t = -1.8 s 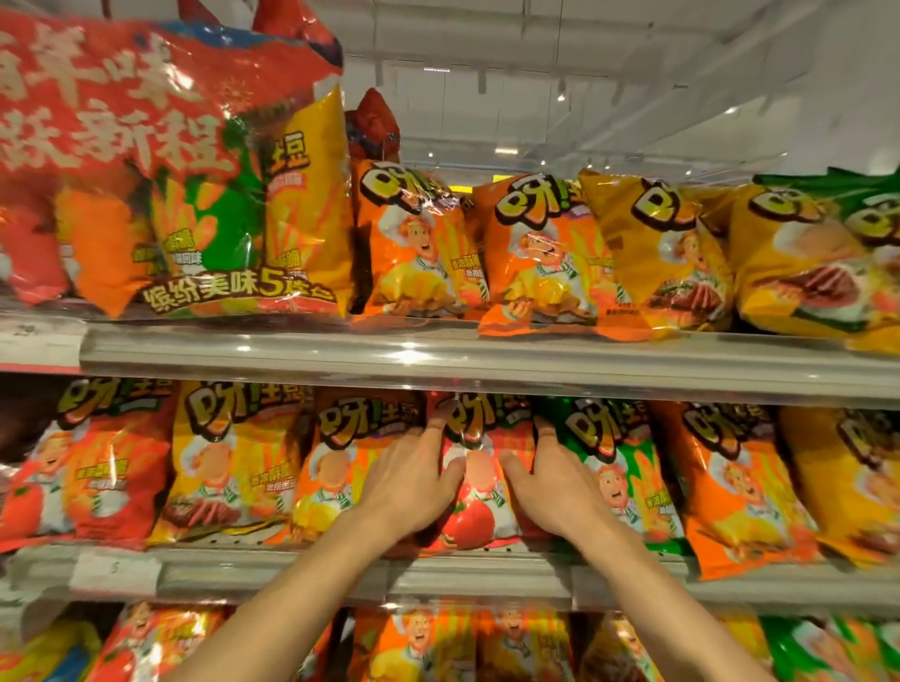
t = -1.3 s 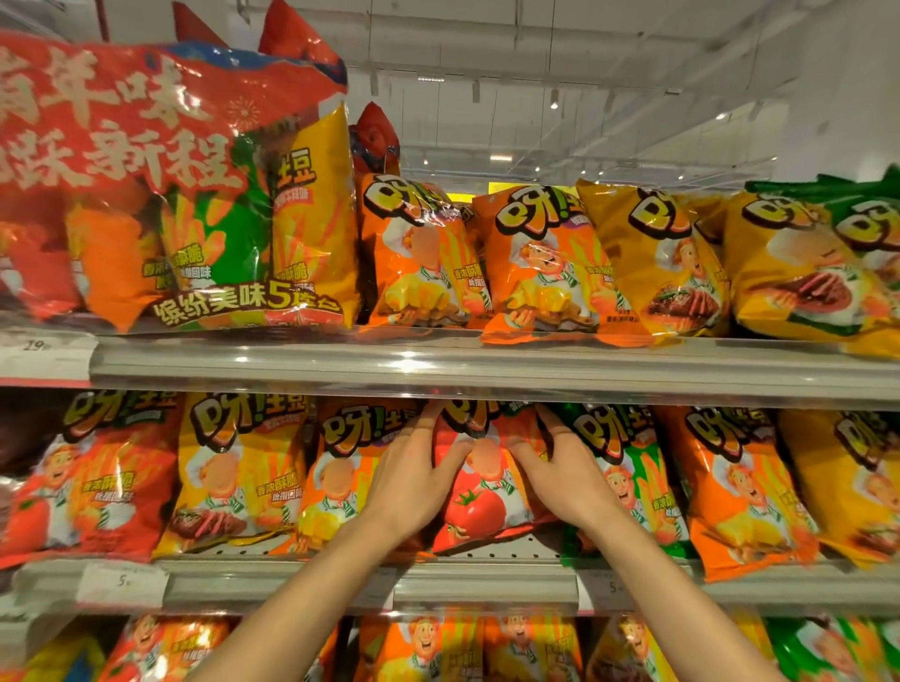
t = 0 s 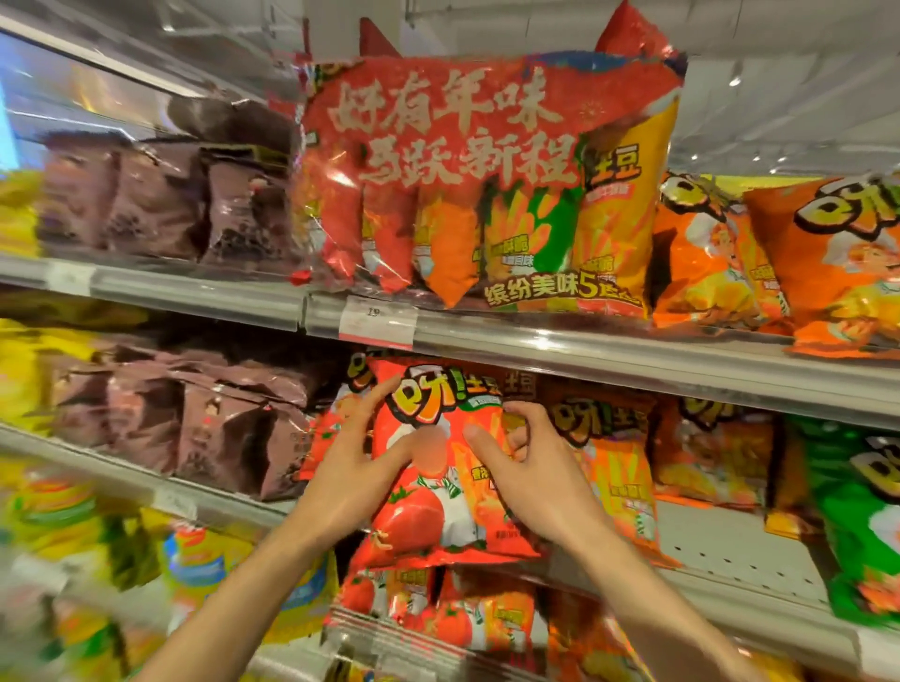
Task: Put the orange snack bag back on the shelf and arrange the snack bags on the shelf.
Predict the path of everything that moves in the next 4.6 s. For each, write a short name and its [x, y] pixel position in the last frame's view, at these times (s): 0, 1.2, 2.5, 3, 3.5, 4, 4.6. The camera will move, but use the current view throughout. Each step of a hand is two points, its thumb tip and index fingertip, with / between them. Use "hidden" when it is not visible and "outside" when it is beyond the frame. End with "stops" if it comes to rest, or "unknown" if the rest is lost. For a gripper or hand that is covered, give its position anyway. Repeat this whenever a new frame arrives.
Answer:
red tomato snack bag: [443, 464] [279, 457] [481, 442] [477, 441] [478, 441] [465, 428] [465, 428]
yellow steak snack bag: [517, 394] [406, 415] [708, 490] [719, 484] [716, 488] [697, 485] [697, 485]
left hand: [428, 432]/[405, 373] [235, 443]/[221, 380] [452, 410]/[449, 398] [510, 447]/[489, 419] [508, 448]/[486, 412] [576, 473]/[570, 428] outside
right hand: [472, 424]/[504, 401] [391, 396]/[451, 367] [681, 470]/[751, 439] [697, 463]/[768, 455] [684, 469]/[754, 454] [750, 509]/[811, 463] outside

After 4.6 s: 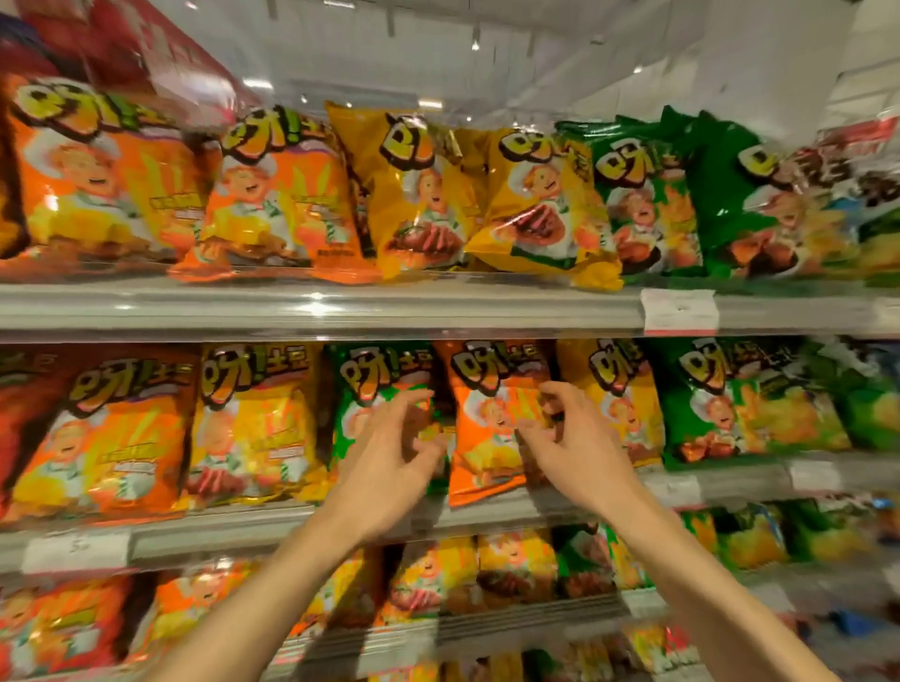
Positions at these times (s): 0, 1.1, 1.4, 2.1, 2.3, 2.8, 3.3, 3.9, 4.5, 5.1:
green snack bag: [387, 411] [425, 415] [428, 413] [397, 442] [459, 446] [587, 427] [547, 422] [504, 427] [594, 420] [591, 399]
orange snack bag: [499, 418] [530, 416] [537, 415] [520, 411] stops
yellow steak snack bag: [619, 401] [619, 401] [619, 401] [619, 401] [619, 401] [619, 401] [609, 405] [609, 404] [745, 423] [794, 435]
left hand: [440, 437]/[434, 393] [448, 406]/[396, 368] [454, 393]/[402, 353] [403, 449]/[363, 370] [473, 464]/[429, 380] [661, 439]/[594, 369] [623, 424]/[563, 358] [575, 435]/[513, 364] [678, 417]/[624, 355] [665, 397]/[614, 370]
right hand: [519, 415]/[538, 381] [528, 430]/[571, 378] [535, 430]/[578, 380] [514, 426]/[563, 383] [598, 412]/[640, 376] [672, 399]/[691, 359] [618, 407]/[655, 371] [614, 391]/[661, 353] [753, 423]/[827, 365] [814, 434]/[882, 379]

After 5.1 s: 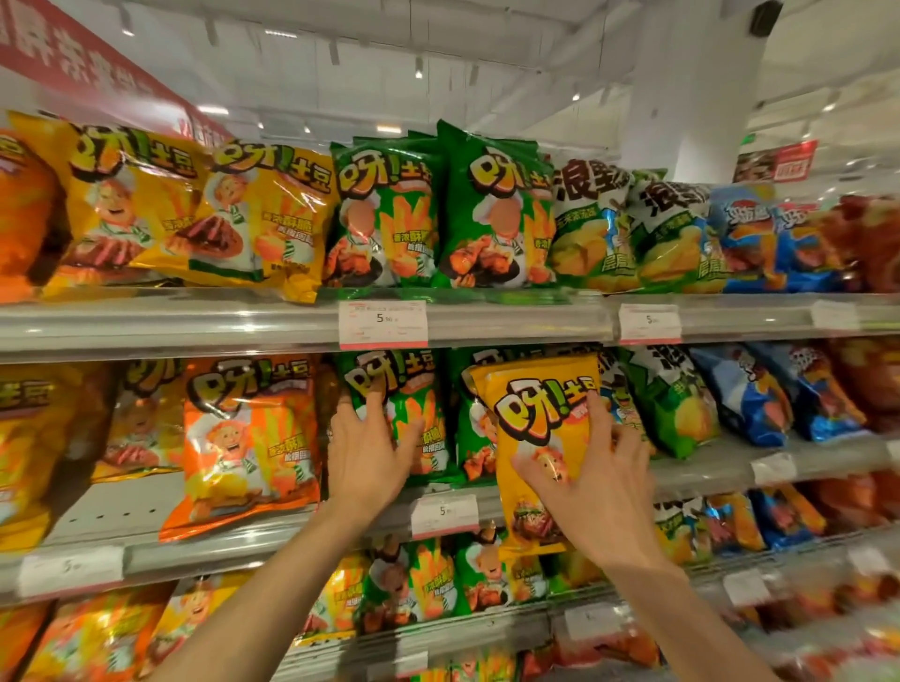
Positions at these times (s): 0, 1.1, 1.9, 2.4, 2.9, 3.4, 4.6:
yellow steak snack bag: [31, 450] [31, 450] [31, 450] [31, 450] [31, 450] [68, 458] [181, 444]
orange snack bag: [249, 443] [172, 440] [20, 447] [48, 444] outside outside outside
yellow steak snack bag: [544, 450] [363, 453] [275, 431] [276, 433] [288, 437] stops
left hand: [418, 416]/[378, 389] [196, 444]/[137, 392] [58, 462]/outside [65, 457]/outside outside outside outside
right hand: [521, 450]/[600, 388] [307, 455]/[399, 380] [205, 436]/[290, 406] [210, 442]/[266, 405] [156, 429]/[213, 391] outside/[58, 419] [36, 445]/[143, 400]

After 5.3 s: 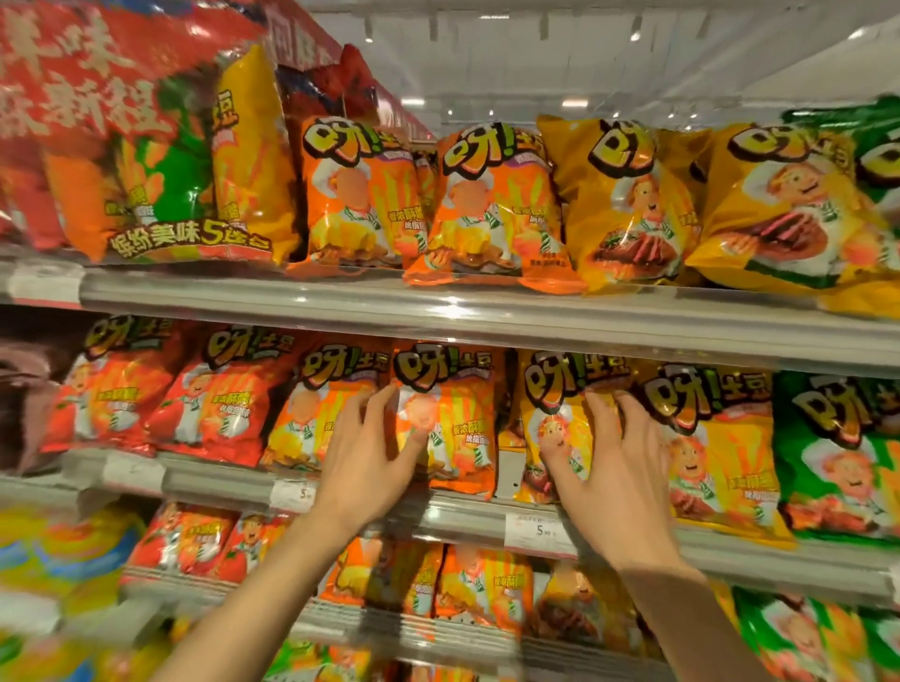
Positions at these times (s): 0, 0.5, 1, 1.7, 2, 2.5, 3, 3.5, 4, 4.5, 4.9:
red tomato snack bag: [225, 394] [225, 394] [225, 394] [225, 394] [225, 394] [225, 394] [225, 394] [200, 400] [219, 402] [211, 399] [211, 399]
red tomato snack bag: [115, 387] [115, 387] [115, 387] [96, 393] [110, 393] [105, 384] [95, 390] [77, 383] [70, 380] stops
left hand: [426, 427]/[394, 384] [338, 477]/[307, 426] [56, 504]/[42, 455] [40, 399]/[42, 350] [52, 402]/[57, 352] [63, 397]/[47, 339] [54, 391]/[85, 344] [61, 384]/[84, 352] [169, 410]/[191, 366] [185, 389]/[194, 334] [192, 401]/[201, 331]
right hand: [553, 435]/[591, 394] [440, 480]/[481, 434] [238, 506]/[306, 462] [62, 387]/[120, 334] [79, 389]/[128, 367] [86, 388]/[133, 321] [60, 403]/[104, 341] [158, 369]/[216, 342] [203, 390]/[257, 348] [191, 399]/[257, 332] [173, 406]/[263, 337]

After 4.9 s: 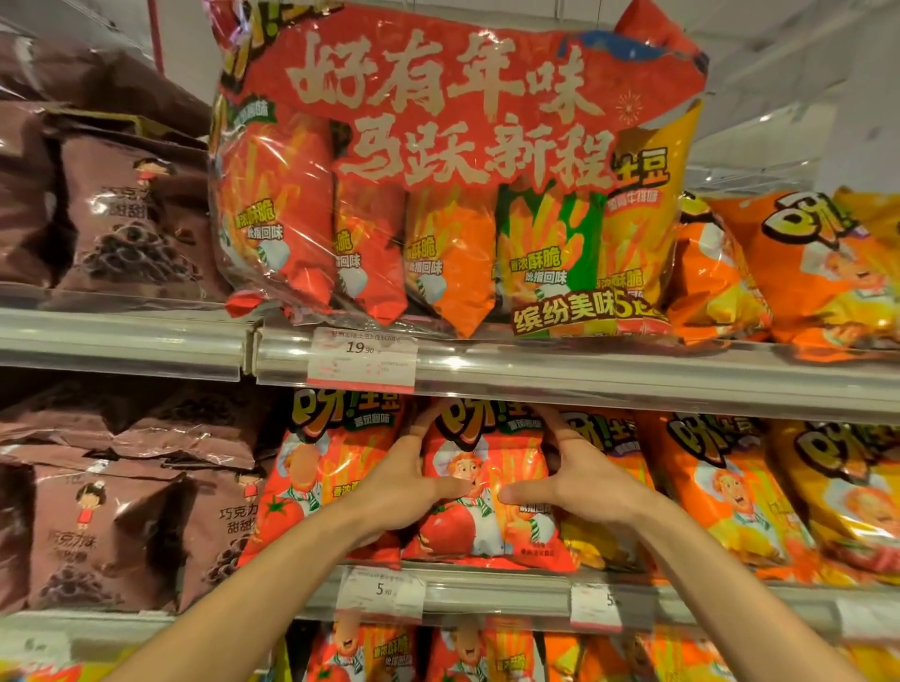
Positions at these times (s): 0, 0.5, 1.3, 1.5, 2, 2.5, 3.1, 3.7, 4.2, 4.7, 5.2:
red tomato snack bag: [488, 482] [478, 480] [463, 476] stops
orange snack bag: [612, 471] [612, 471] [612, 471] [612, 471] [592, 493] [602, 491] [607, 491] [617, 488] [590, 486] stops
orange snack bag: [731, 492] [731, 492] [731, 492] [731, 492] [731, 492] [731, 492] [731, 492] [731, 492] [731, 492] [731, 492] [713, 501]
left hand: [470, 486]/[452, 398] [376, 451]/[380, 420] [366, 461]/[362, 421] [406, 464]/[399, 430] [596, 481]/[564, 425] [601, 489]/[609, 458] [618, 502]/[573, 427] [616, 497]/[582, 427] [523, 466]/[509, 431] [525, 466]/[501, 428] [758, 520]/[718, 446]
right hand: [494, 500]/[519, 402] [481, 477]/[504, 442] [413, 465]/[439, 435] [474, 446]/[500, 423] [611, 493]/[626, 433] [618, 504]/[631, 471] [632, 517]/[647, 416] [634, 513]/[646, 421] [589, 487]/[605, 436] [583, 491]/[584, 440] [784, 489]/[785, 453]

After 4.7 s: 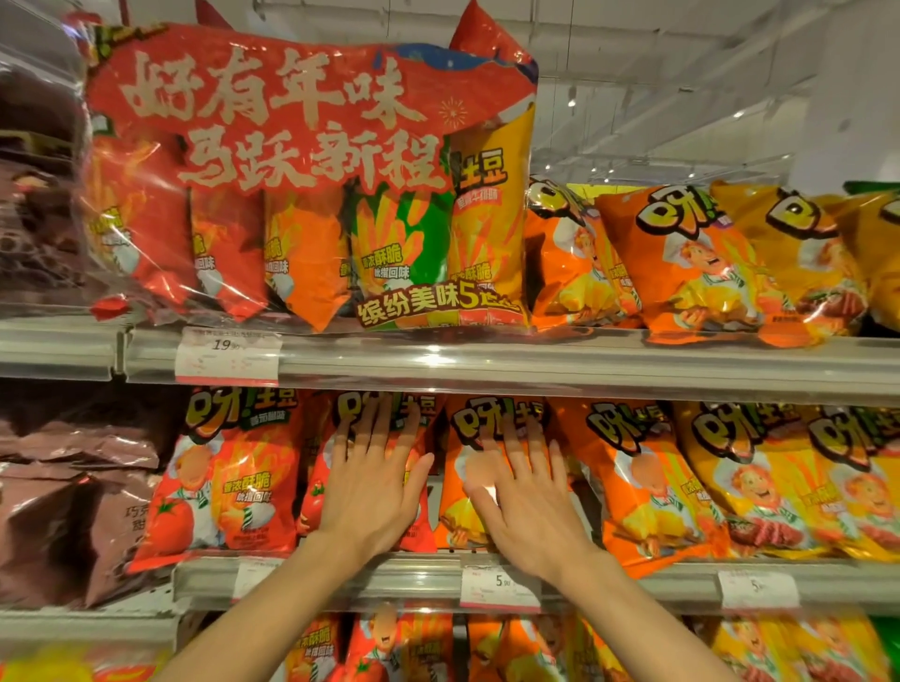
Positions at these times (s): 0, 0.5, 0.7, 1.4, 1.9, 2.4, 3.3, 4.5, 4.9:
yellow steak snack bag: [748, 475] [748, 475] [748, 475] [748, 475] [748, 475] [748, 475] [748, 475] [717, 486] [716, 485]
orange snack bag: [495, 474] [495, 474] [495, 474] [495, 474] [495, 474] [515, 477] [500, 476] stops
orange snack bag: [644, 481] [621, 486] [624, 490] [614, 486] [617, 481] [611, 470] stops
left hand: [423, 455]/[410, 420] [624, 497]/[597, 430] [659, 489]/[607, 424] [631, 471]/[592, 400] [635, 494]/[590, 395] [543, 454]/[519, 425] [541, 461]/[529, 419] [788, 495]/[721, 416] [808, 509]/[723, 420]
right hand: [472, 477]/[484, 429] [665, 470]/[672, 436] [663, 487]/[674, 436] [652, 508]/[653, 409] [655, 503]/[650, 410] [645, 464]/[676, 444] [570, 463]/[582, 430] [821, 495]/[803, 417] [823, 524]/[785, 414]

